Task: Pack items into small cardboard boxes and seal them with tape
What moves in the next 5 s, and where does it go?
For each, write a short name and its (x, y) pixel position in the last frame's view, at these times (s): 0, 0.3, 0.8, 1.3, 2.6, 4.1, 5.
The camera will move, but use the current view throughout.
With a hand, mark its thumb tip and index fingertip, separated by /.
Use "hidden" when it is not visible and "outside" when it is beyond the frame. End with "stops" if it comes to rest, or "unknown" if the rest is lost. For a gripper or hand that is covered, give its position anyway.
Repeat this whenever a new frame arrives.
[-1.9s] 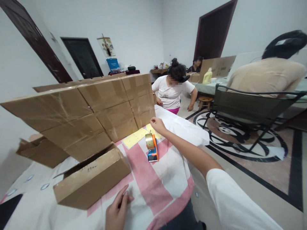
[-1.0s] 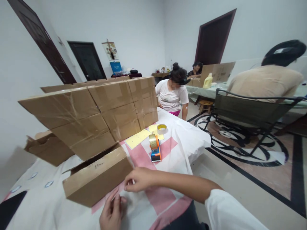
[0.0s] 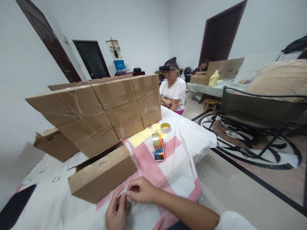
small cardboard box with handwriting: (104, 174) (104, 174) (104, 174) (104, 174) (111, 164) (112, 156) (114, 160)
strip of clear tape: (125, 191) (127, 191) (127, 185) (103, 160) (106, 154) (116, 153) (116, 153)
left hand: (125, 194)/(123, 189) (126, 193)/(126, 189) (121, 192)/(118, 186) (97, 169)/(89, 156) (107, 173)/(108, 160) (117, 165)/(113, 152) unknown
right hand: (128, 195)/(128, 197) (128, 193)/(128, 193) (134, 176)/(134, 181) (103, 158)/(105, 162) (106, 154)/(111, 140) (166, 125)/(166, 126) (158, 121)/(157, 123)

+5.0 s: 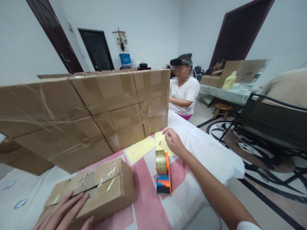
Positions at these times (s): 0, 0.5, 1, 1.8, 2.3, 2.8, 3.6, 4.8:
small cardboard box with handwriting: (95, 198) (95, 206) (97, 204) (100, 224) (98, 221) (105, 218) (103, 215) (93, 214)
small white label sticker: (164, 133) (128, 179) (138, 183) hidden hidden hidden (122, 217) (117, 210)
right hand: (165, 136)/(164, 139) (127, 184)/(127, 180) (134, 187)/(132, 185) (124, 203)/(118, 199) (127, 210)/(118, 211) (129, 223)/(121, 218) (128, 209)/(127, 216) (121, 206)/(119, 185)

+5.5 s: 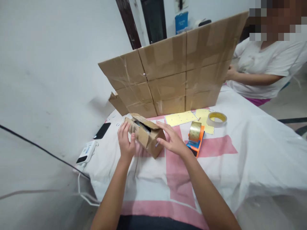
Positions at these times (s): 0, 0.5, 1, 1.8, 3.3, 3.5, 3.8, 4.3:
small cardboard box with handwriting: (145, 135) (149, 135) (148, 136) (148, 131) (237, 90) (239, 95) stops
left hand: (134, 134)/(132, 124) (137, 126)/(142, 123) (139, 128)/(143, 122) (144, 135)/(147, 125) unknown
right hand: (158, 140)/(156, 125) (156, 138)/(153, 128) (150, 129)/(142, 125) (145, 149)/(154, 123) (213, 87)/(225, 75) (170, 96)/(169, 91) (122, 111)/(120, 110) (127, 106)/(129, 103)

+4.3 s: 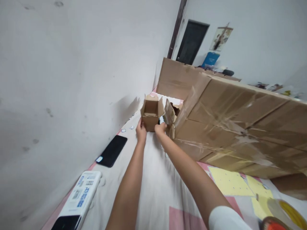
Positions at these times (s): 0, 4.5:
small cardboard box with shiny flaps: (152, 113) (221, 211)
left hand: (143, 122)/(141, 117) (192, 180)/(189, 188)
right hand: (156, 125)/(159, 122) outside

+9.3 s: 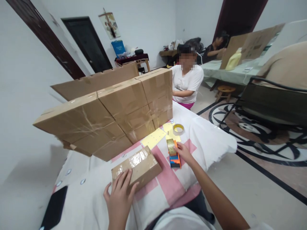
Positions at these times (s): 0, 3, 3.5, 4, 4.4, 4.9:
orange and blue tape dispenser: hidden (184, 165) (195, 171) (184, 149) (181, 146) (181, 146)
strip of clear tape: hidden hidden hidden hidden (152, 185) (149, 160)

